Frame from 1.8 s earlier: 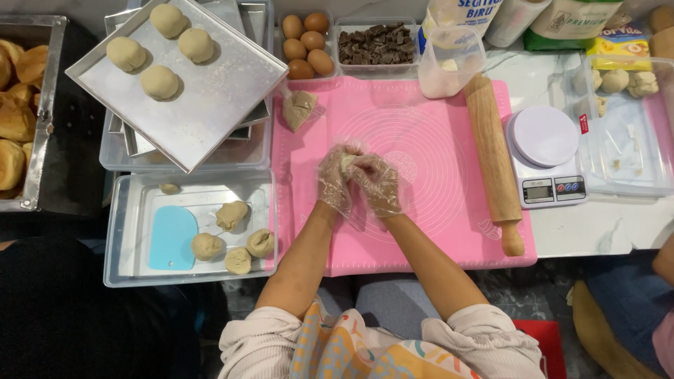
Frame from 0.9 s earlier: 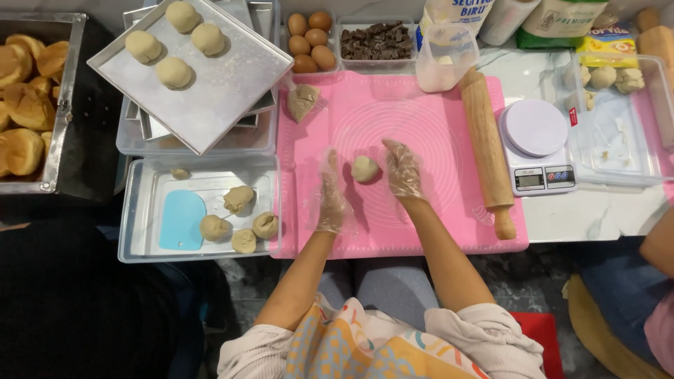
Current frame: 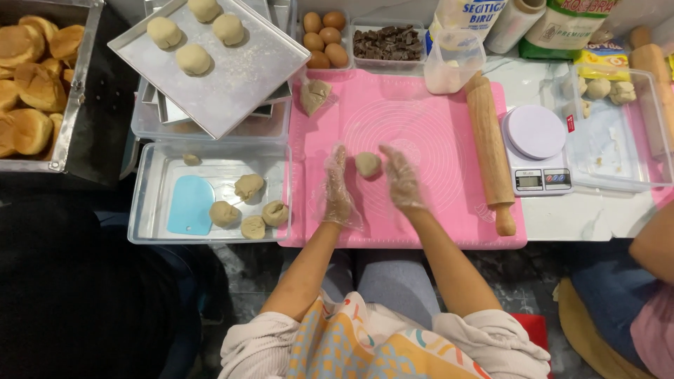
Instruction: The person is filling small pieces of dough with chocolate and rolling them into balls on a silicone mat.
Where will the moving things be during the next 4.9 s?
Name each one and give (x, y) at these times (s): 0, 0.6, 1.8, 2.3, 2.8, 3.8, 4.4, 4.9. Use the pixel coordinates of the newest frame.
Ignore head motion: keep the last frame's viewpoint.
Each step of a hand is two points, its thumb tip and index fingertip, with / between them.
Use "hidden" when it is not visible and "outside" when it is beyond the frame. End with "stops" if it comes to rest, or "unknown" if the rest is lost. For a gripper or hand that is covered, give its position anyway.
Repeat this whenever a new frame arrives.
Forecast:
round dough ball: (368, 164) (375, 176) hidden hidden (377, 154) hidden hidden hidden
left hand: (327, 165)/(334, 148) (330, 163)/(333, 149) (336, 159)/(354, 143) (332, 159)/(347, 144) (371, 168)/(374, 159) (336, 165)/(347, 166) (337, 160)/(342, 165) (337, 161)/(345, 160)
right hand: (373, 164)/(368, 149) (364, 182)/(369, 168) (358, 151)/(364, 126) (356, 154)/(359, 131) (407, 127)/(403, 111) (362, 163)/(357, 152) (367, 181)/(376, 163) (360, 189)/(362, 163)

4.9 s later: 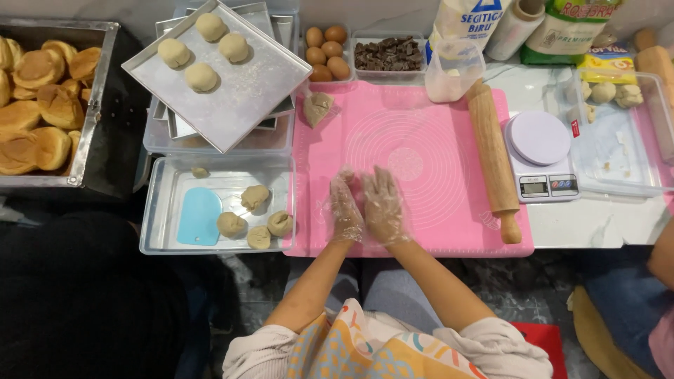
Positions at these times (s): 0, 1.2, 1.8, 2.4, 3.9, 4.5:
left hand: (341, 171)/(349, 170) (333, 169)/(341, 153) (360, 180)/(381, 171) (343, 171)/(347, 155) stops
right hand: (364, 197)/(367, 172) (363, 167)/(364, 141) (377, 142)/(366, 146) (367, 187)/(377, 168) (372, 160)/(376, 139) (431, 143)/(424, 128)

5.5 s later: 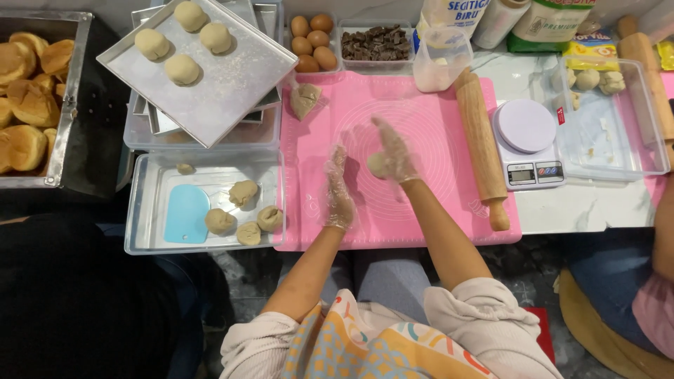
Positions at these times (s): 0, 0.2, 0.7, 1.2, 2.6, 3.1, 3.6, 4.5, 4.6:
left hand: (330, 160)/(338, 144) (358, 169)/(369, 162) (330, 167)/(336, 147) (337, 159)/(340, 145) (332, 158)/(338, 144) (361, 157)/(368, 141) (355, 160)/(361, 144) (336, 173)/(329, 152) (330, 172)/(326, 152)
right hand: (384, 135)/(373, 117) (405, 135)/(389, 121) (369, 183)/(375, 155) (355, 173)/(364, 168) (391, 125)/(376, 121) (369, 161)/(371, 144) (396, 156)/(387, 135) (337, 161)/(338, 135) (343, 150)/(346, 133)

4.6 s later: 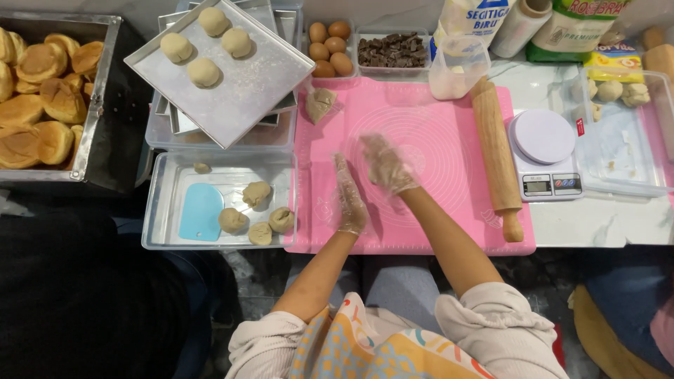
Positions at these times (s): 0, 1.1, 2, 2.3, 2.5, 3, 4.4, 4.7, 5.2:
left hand: (343, 176)/(340, 156) (337, 166)/(337, 153) (347, 166)/(359, 147) (353, 174)/(357, 152) (348, 176)/(353, 156) (337, 176)/(342, 155) (369, 183)/(375, 164) (367, 182)/(370, 165) (355, 179)/(363, 161)
right hand: (356, 154)/(360, 137) (367, 178)/(371, 167) (425, 149)/(405, 138) (392, 157)/(382, 150) (400, 146)/(394, 140) (398, 162)/(393, 148) (375, 187)/(377, 158) (373, 187)/(380, 158) (410, 161)/(407, 137)

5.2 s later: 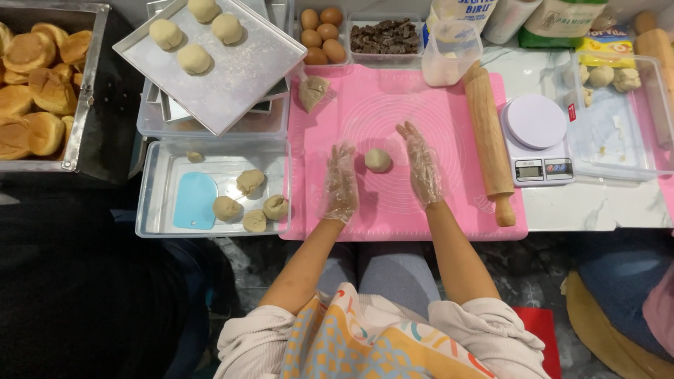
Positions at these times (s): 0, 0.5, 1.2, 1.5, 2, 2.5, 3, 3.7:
left hand: (349, 166)/(357, 148) (359, 156)/(367, 139) (336, 166)/(352, 147) (363, 166)/(369, 148) (340, 167)/(350, 148) (328, 160)/(338, 142) (378, 185)/(368, 145) (359, 179)/(348, 146)
right hand: (404, 146)/(400, 122) (410, 140)/(398, 122) (420, 127)/(396, 112) (404, 148)/(390, 123) (426, 130)/(411, 112) (388, 141)/(389, 126) (374, 181)/(380, 146) (368, 174)/(375, 144)

